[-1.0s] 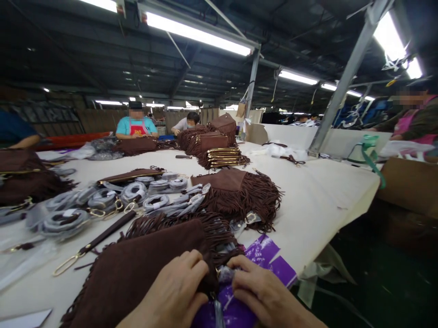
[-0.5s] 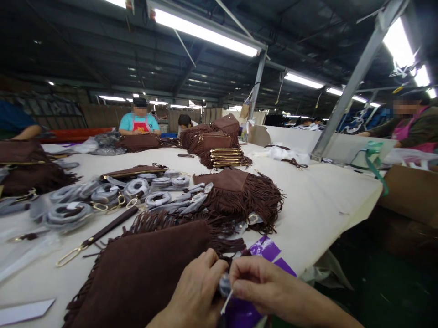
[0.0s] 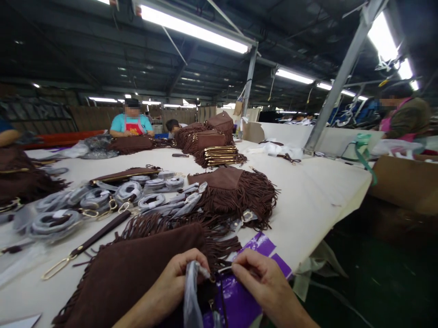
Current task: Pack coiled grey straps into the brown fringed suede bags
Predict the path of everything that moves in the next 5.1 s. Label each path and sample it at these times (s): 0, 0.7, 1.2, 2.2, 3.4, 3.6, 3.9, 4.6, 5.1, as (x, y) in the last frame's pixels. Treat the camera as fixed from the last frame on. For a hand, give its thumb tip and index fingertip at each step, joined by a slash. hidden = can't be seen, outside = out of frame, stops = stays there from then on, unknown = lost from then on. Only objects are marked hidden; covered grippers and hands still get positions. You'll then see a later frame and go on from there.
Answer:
brown fringed suede bag: (140, 273) (146, 264) (141, 269) (139, 283) (136, 279) (135, 280) (133, 280) (136, 275) (135, 272)
white string loop: (224, 269) (219, 274) hidden hidden (208, 254) (208, 254) (214, 253) (206, 252) (204, 251)
left hand: (211, 274)/(206, 279) (213, 270)/(205, 277) (221, 268)/(220, 277) (205, 277)/(211, 282) (211, 259)/(208, 272) (210, 259)/(208, 272) (204, 260)/(204, 264) (199, 258)/(197, 256) (203, 258)/(202, 260)
right hand: (234, 262)/(237, 276) (230, 272)/(229, 287) (224, 273)/(221, 287) (221, 280)/(221, 290) (212, 251)/(210, 259) (211, 251)/(209, 258) (212, 256)/(210, 257) (227, 271)/(213, 269) (214, 247)/(208, 252)

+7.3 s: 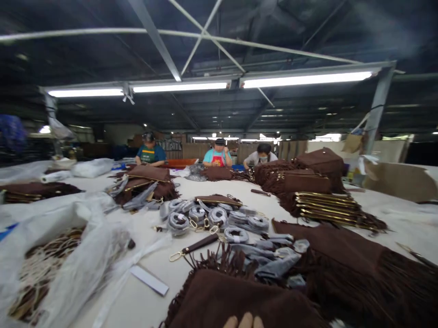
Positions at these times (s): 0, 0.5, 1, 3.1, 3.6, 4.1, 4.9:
brown fringed suede bag: hidden (207, 232) (160, 184) stops
brown fringed suede bag: (346, 253) (346, 253) (346, 253) (249, 282) (269, 292) stops

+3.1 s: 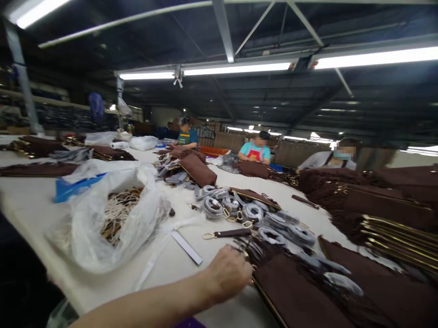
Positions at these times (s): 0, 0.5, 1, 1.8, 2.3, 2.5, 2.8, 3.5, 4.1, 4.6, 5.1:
brown fringed suede bag: (298, 292) (330, 315) stops
coiled grey strap: (272, 237) (272, 237) (272, 237) (272, 237) (272, 237) (272, 237) (272, 237) (280, 234) (245, 209) (225, 240) (222, 238)
dark brown wrist strap with gold clasp: (231, 233) (231, 233) (231, 233) (231, 233) (231, 233) (231, 233) (231, 233) (231, 233) (231, 233) (231, 233) (261, 230)
dark brown wrist strap with gold clasp: hidden hidden hidden hidden hidden hidden hidden hidden (269, 222) (246, 231) (242, 228)
left hand: (256, 290)/(247, 282) (186, 224)/(184, 221) (187, 219)/(188, 224) (181, 220)/(184, 219) (263, 304)/(282, 281) (270, 314)/outside outside (292, 243)/(286, 240) (244, 198)/(245, 209) (226, 242)/(232, 243) (241, 236)/(248, 238)

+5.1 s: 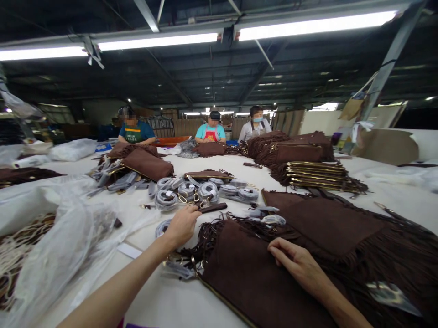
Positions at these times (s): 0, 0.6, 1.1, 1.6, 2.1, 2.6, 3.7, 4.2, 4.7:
brown fringed suede bag: (253, 273) (250, 285) (267, 294) (264, 295) (261, 278) (254, 271) (296, 250) (266, 261) (271, 270)
left hand: (193, 221)/(202, 220) (196, 280)/(198, 283) (198, 274)/(199, 280) (197, 277)/(203, 281) (196, 265)/(201, 268) (224, 281)/(231, 287) outside unknown
right hand: (271, 248)/(273, 259) (265, 259)/(266, 270) outside outside (245, 282)/(246, 298) (280, 270)/(287, 287) (324, 298)/(339, 308) (347, 308)/(361, 323) (360, 317)/outside

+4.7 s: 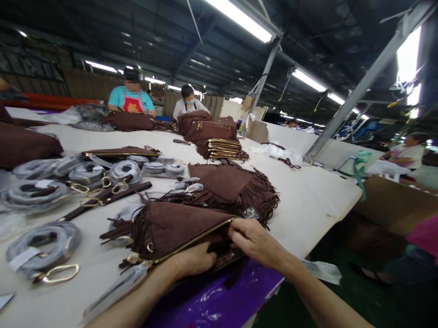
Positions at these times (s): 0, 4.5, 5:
coiled grey strap: (43, 248) (35, 250) (87, 235)
left hand: (215, 257)/(228, 247) (29, 293)/(69, 281) (89, 185)/(98, 201)

